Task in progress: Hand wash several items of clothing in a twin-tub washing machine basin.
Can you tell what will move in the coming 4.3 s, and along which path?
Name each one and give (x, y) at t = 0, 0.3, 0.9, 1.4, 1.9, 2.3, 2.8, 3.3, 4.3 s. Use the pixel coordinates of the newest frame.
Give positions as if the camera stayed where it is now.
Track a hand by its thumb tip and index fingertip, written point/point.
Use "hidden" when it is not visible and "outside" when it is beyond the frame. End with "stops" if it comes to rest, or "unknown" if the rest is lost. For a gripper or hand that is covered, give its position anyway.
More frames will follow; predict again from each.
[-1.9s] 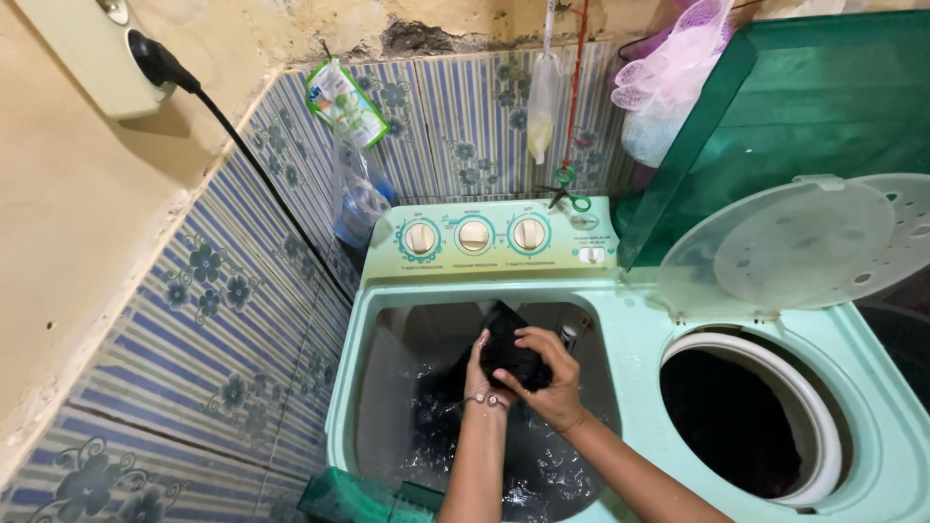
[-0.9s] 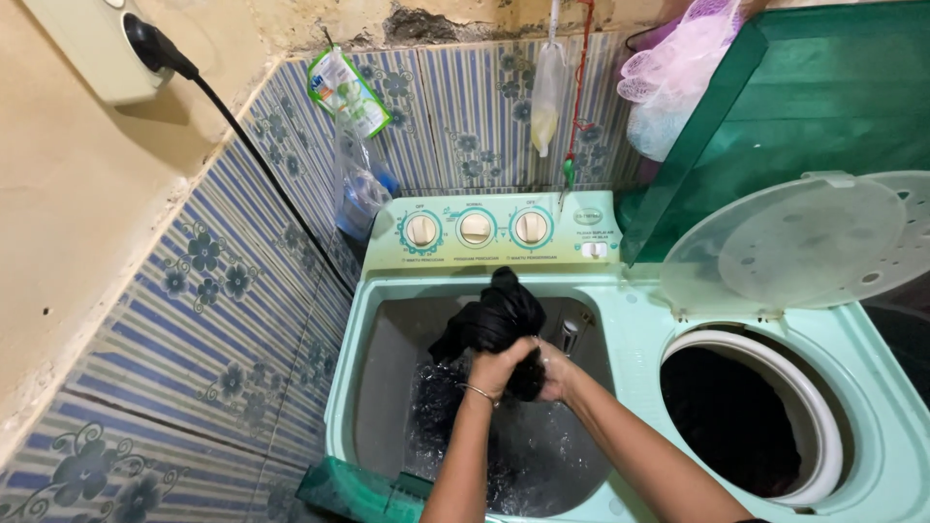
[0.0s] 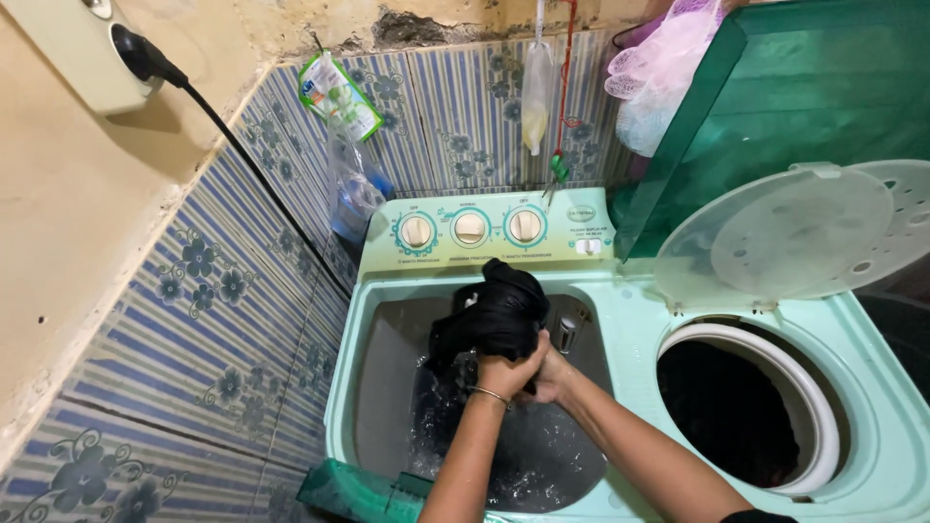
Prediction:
plain black garment: (497, 317) (509, 310) (522, 366) (520, 355) (522, 371) (529, 376) (525, 385) (511, 396) (546, 439)
left hand: (547, 336)/(529, 323) (550, 329)/(535, 315) (517, 345)/(534, 352) (543, 366)/(490, 328) (498, 348)/(532, 346) (547, 371)/(532, 358) (524, 346)/(513, 335) (481, 345)/(531, 336) (481, 348)/(483, 332)
right hand: (519, 327)/(490, 349) (520, 330)/(505, 364) (541, 286)/(533, 298) (498, 319)/(518, 280) (543, 279)/(515, 275) (491, 300)/(492, 302) (467, 302)/(479, 303) (549, 297)/(473, 277) (459, 351)/(448, 333)

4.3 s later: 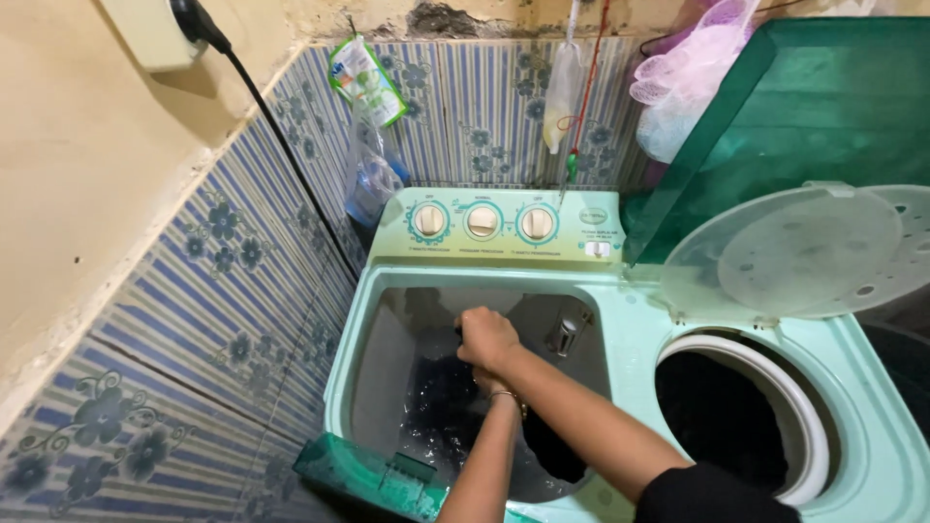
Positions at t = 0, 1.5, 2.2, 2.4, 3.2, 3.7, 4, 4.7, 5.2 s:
plain black garment: (549, 440) (538, 419) (517, 315) (487, 281) (514, 316) (520, 322) (526, 339) (518, 336) (529, 296)
left hand: (487, 346)/(490, 329) (532, 340)/(508, 330) (485, 285)/(492, 281) (523, 286)/(515, 274) (539, 334)/(537, 325) (548, 331)/(525, 296) (540, 321)/(523, 299) (479, 287)/(465, 251) (511, 267)/(507, 238)
right hand: (469, 346)/(458, 328) (480, 333)/(493, 304) (562, 317)/(574, 284) (567, 277)/(555, 290) (528, 356)/(511, 371) (525, 371)/(526, 333) (542, 354)/(561, 326) (589, 318)/(561, 299) (559, 282)/(546, 264)

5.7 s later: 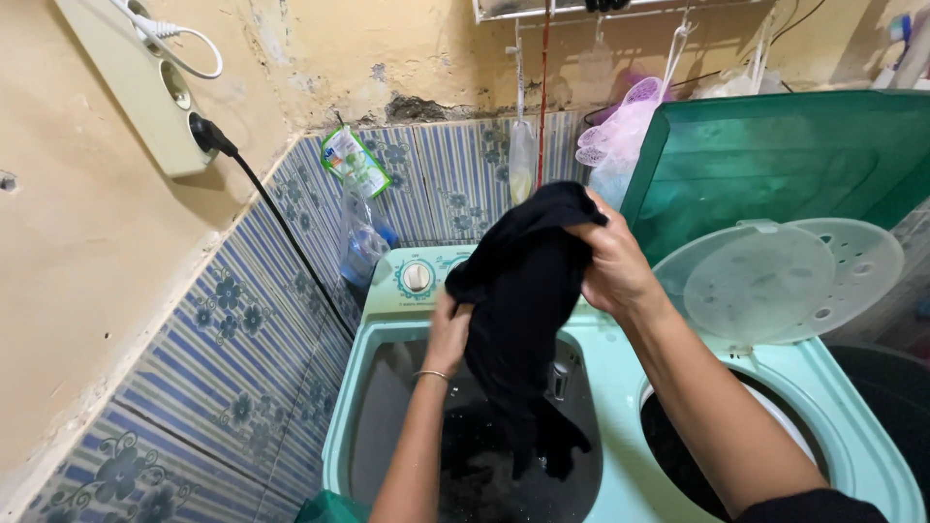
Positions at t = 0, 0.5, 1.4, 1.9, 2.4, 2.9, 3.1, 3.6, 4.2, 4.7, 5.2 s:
plain black garment: (520, 305) (507, 364) (466, 379) (491, 374) (523, 354) (511, 359) (479, 352) (486, 400) (483, 388) (474, 399) (476, 391)
left hand: (471, 304)/(464, 291) (447, 308)/(492, 296) (418, 329)/(448, 329) (400, 356)/(440, 346) (481, 366)/(511, 374) (450, 340)/(439, 345) (390, 339)/(380, 360) (399, 359)/(399, 358) (367, 355)/(375, 359) (380, 354)/(337, 332) (371, 356)/(361, 334)
right hand: (562, 223)/(552, 196) (499, 283)/(493, 243) (505, 332)/(492, 320) (516, 321)/(522, 283) (521, 337)/(542, 288) (559, 314)/(565, 271) (571, 301)/(578, 266) (568, 315)/(571, 304) (568, 336)/(562, 314) (568, 348)/(557, 323) (559, 353)/(546, 327)

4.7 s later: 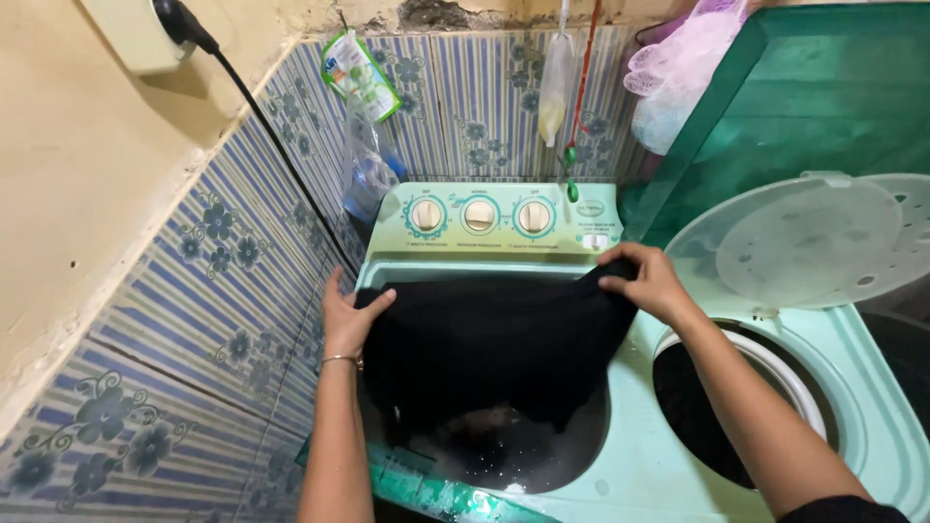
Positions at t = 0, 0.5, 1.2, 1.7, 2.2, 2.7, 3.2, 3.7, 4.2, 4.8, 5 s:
plain black garment: (491, 349) (493, 341) (496, 328) (501, 328) (580, 273) (843, 375) (778, 414) (826, 412) (772, 411) (633, 392) (635, 398)
left hand: (393, 295)/(348, 268) (384, 297)/(374, 273) (365, 301)/(363, 281) (373, 301)/(368, 282) (449, 222)/(447, 208) (763, 233)/(774, 216) (712, 375)/(714, 363) (789, 357)/(785, 332) (727, 343)/(721, 325) (598, 342)/(590, 323) (613, 317)/(602, 301)
right hand: (597, 303)/(587, 275) (586, 307)/(575, 278) (600, 286)/(600, 271) (607, 277)/(605, 273) (771, 256)/(764, 250) outside (878, 444)/(874, 429) outside (850, 431)/(847, 423) (625, 405)/(654, 337) (650, 407)/(670, 368)

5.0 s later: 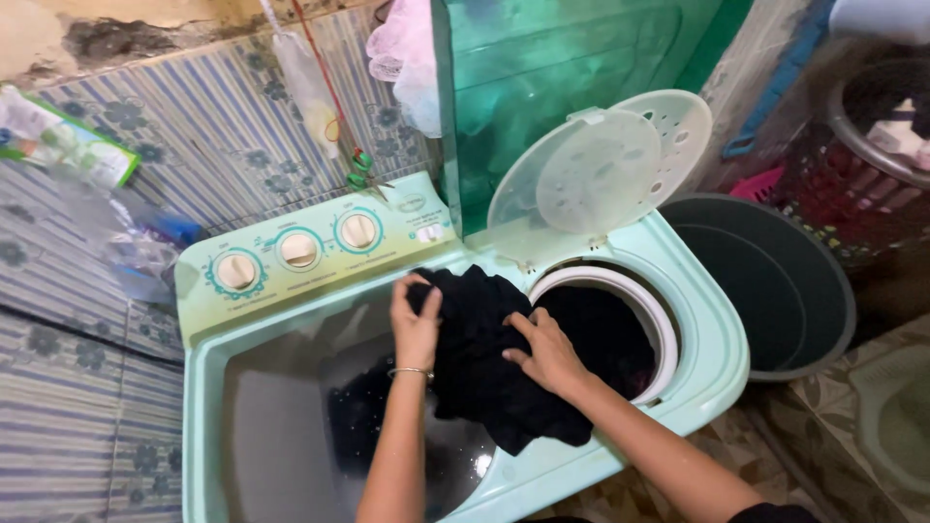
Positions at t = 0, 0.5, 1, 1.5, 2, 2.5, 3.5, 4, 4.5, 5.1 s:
plain black garment: (487, 360) (537, 407) (537, 407) (537, 407) (537, 407) (537, 407) (537, 407) (537, 407) (537, 407) hidden
black garment with reddish-brown print: (603, 341) (596, 347) (590, 349) (600, 294) (579, 260) (499, 324) (486, 322) (486, 322) (486, 322) hidden
navy shorts with light blue lining: hidden hidden (634, 380) (634, 380) (634, 380) (634, 380) (591, 349) (608, 319) (672, 235) (489, 323)
left hand: (441, 294)/(426, 283) (546, 335)/(503, 277) (536, 343)/(503, 287) (548, 324)/(493, 266) (532, 273)/(524, 246) (464, 279)/(395, 263) (542, 328)/(517, 270) (543, 323)/(518, 270) (535, 328)/(517, 270) (390, 270)/(433, 249)
right hand: (504, 360)/(507, 316) (566, 352)/(560, 281) (563, 361)/(570, 309) (624, 284)/(621, 265) (607, 240)/(601, 194) (513, 302)/(549, 279) (560, 354)/(558, 308) (606, 327)/(630, 298) (678, 233)/(739, 187) (466, 430)/(480, 418)

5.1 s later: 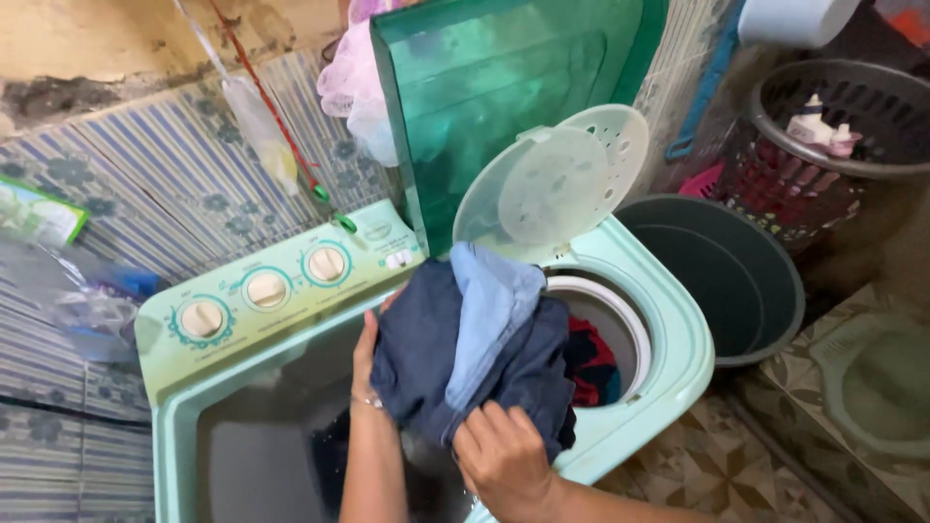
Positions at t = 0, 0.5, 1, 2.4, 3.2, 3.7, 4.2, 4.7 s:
black and red garment: (586, 360) (586, 360) (586, 360) (579, 385) (626, 298) (697, 263) (749, 213) (754, 191)
left hand: (371, 309)/(411, 284) (375, 294)/(380, 287) (494, 274)/(470, 254) (508, 299)/(485, 280) (528, 293)/(500, 272) (584, 293)/(573, 271) (582, 238)/(581, 217) (613, 247)/(563, 218)
right hand: (462, 459)/(474, 445) (427, 450)/(423, 417) (489, 312)/(485, 303) (557, 358)/(553, 342) (575, 316)/(559, 288) (621, 290)/(605, 246) (619, 268)/(609, 219) (643, 219)/(641, 189)

